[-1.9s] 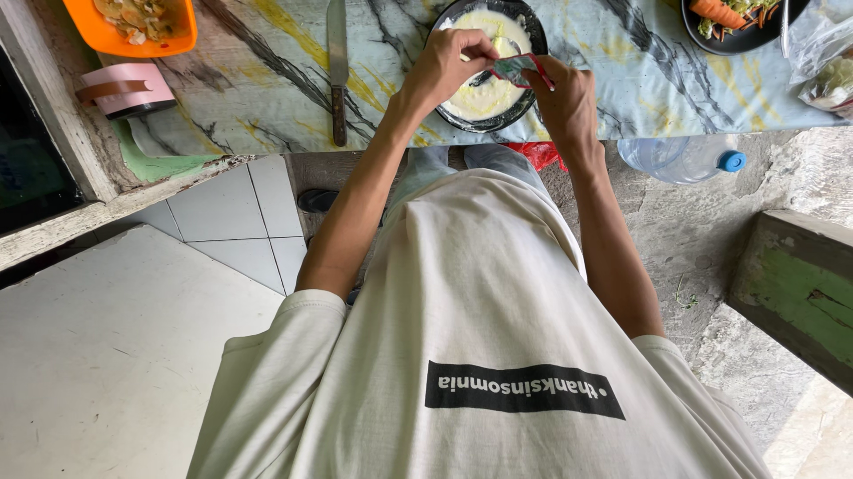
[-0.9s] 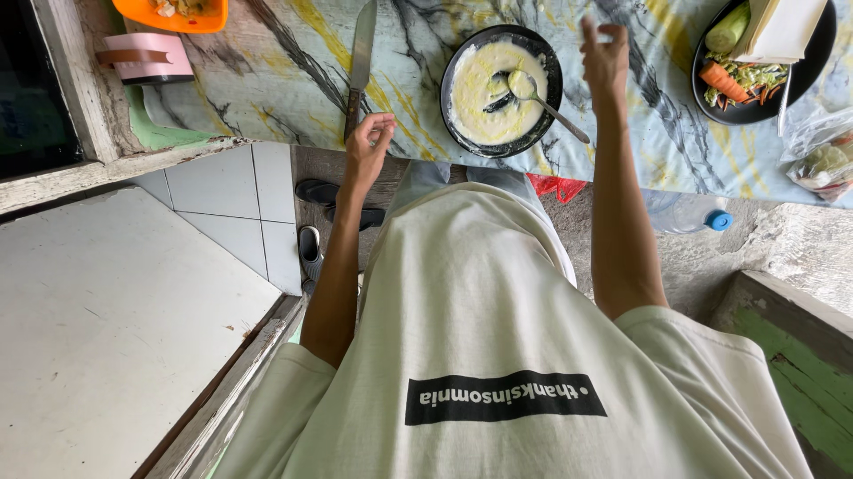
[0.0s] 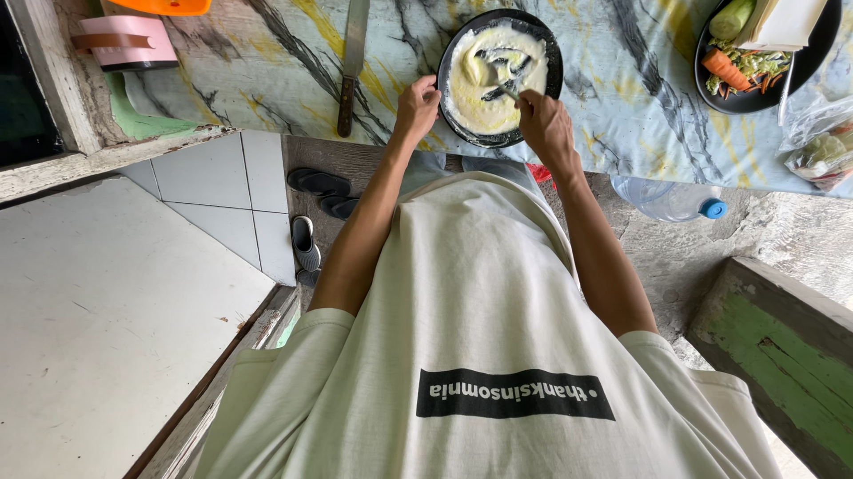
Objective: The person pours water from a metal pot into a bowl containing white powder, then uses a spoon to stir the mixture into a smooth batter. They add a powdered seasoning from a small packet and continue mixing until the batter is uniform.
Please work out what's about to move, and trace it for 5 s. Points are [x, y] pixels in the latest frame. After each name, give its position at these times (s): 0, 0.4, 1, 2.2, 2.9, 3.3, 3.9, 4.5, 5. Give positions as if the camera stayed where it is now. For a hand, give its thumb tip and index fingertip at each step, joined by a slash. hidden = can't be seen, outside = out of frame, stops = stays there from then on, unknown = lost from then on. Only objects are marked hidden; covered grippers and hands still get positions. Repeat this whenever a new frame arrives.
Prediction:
metal spoon: [498, 82] [515, 71] [546, 62] [537, 92] [516, 85] [538, 73] [527, 63] [518, 71] [512, 83]
right hand: [531, 99]/[526, 109] [541, 96]/[535, 106] [577, 84]/[576, 97] [556, 112]/[550, 124] [532, 110]/[525, 121] [556, 95]/[549, 103] [545, 87]/[539, 104] [539, 98]/[535, 113] [536, 103]/[532, 112]

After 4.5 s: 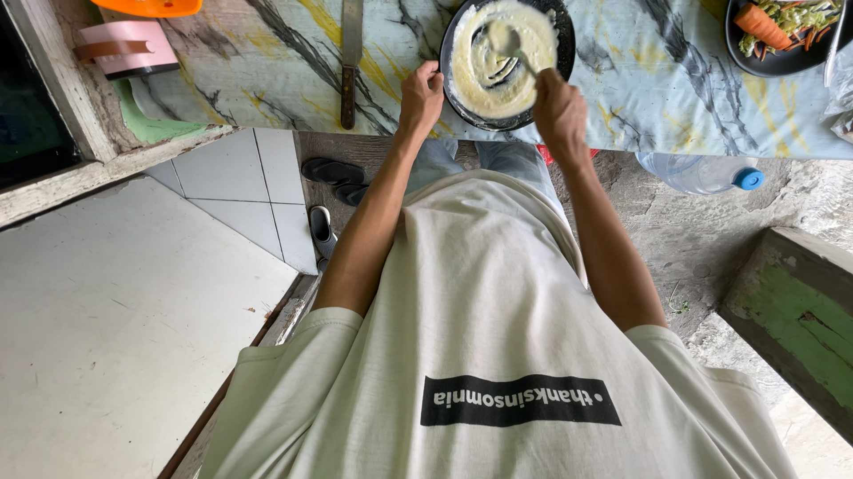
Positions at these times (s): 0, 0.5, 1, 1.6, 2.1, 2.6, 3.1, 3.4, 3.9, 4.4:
metal spoon: [520, 55] [513, 68] [533, 82] [547, 16] stops
kitchen knife with dark handle: [350, 52] [350, 52] [350, 52] [350, 52] [350, 52] [350, 52] [350, 52] [327, 30] [352, 128] [474, 230]
left hand: [439, 71]/[440, 66] [438, 72]/[437, 65] [439, 70]/[437, 65] [436, 54]/[434, 45] [430, 67]/[424, 61] [415, 75]/[417, 71] [383, 40]/[369, 18] [337, 76]/[310, 67] [382, 164]/[374, 167] [465, 275]/[485, 289]
right hand: [545, 80]/[541, 97] [541, 86]/[537, 96] [556, 96]/[554, 110] [595, 22]/[608, 18] outside outside outside outside [549, 111]/[543, 105] [482, 275]/[474, 265]

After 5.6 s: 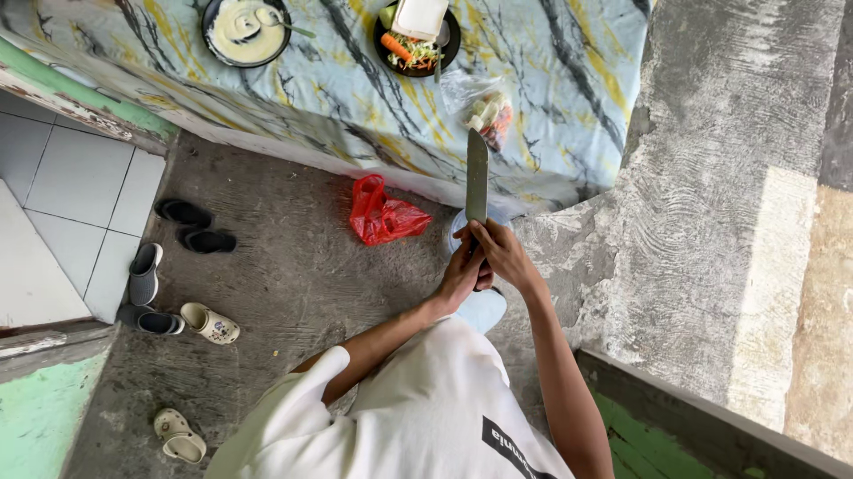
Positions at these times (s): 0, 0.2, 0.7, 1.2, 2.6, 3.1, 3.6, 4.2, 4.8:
kitchen knife with dark handle: [476, 202] [580, 188] [719, 170] [755, 80] outside outside outside outside outside
left hand: [487, 243]/[486, 252] [588, 229]/[580, 239] [737, 209]/[732, 200] [778, 105]/[775, 115] outside outside outside outside outside
right hand: [475, 222]/[465, 235] [587, 205]/[568, 218] [740, 183]/[710, 200] [838, 123]/[809, 123] outside outside outside outside outside

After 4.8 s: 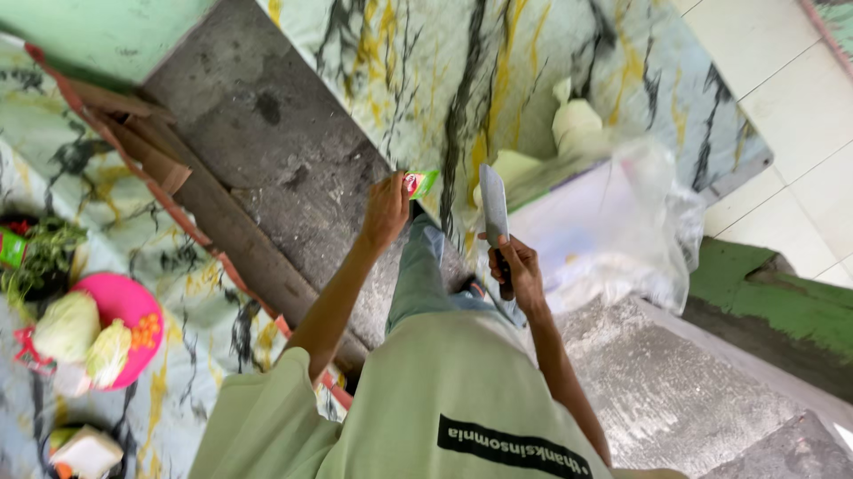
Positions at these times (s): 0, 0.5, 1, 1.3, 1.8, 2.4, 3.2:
kitchen knife with dark handle: [497, 229] [452, 294] [541, 383] [528, 414] [547, 438] outside outside
green seasoning packet: [420, 184] [434, 332] [502, 418] [503, 452] [527, 478] outside outside
left hand: [407, 182]/[406, 174] [425, 330]/[424, 320] [490, 427]/[481, 415] [490, 463]/[481, 453] outside/[496, 472] outside outside
right hand: [501, 236]/[482, 235] [446, 318]/[439, 300] [520, 407]/[517, 408] [511, 436]/[512, 437] [535, 464]/[537, 470] outside outside

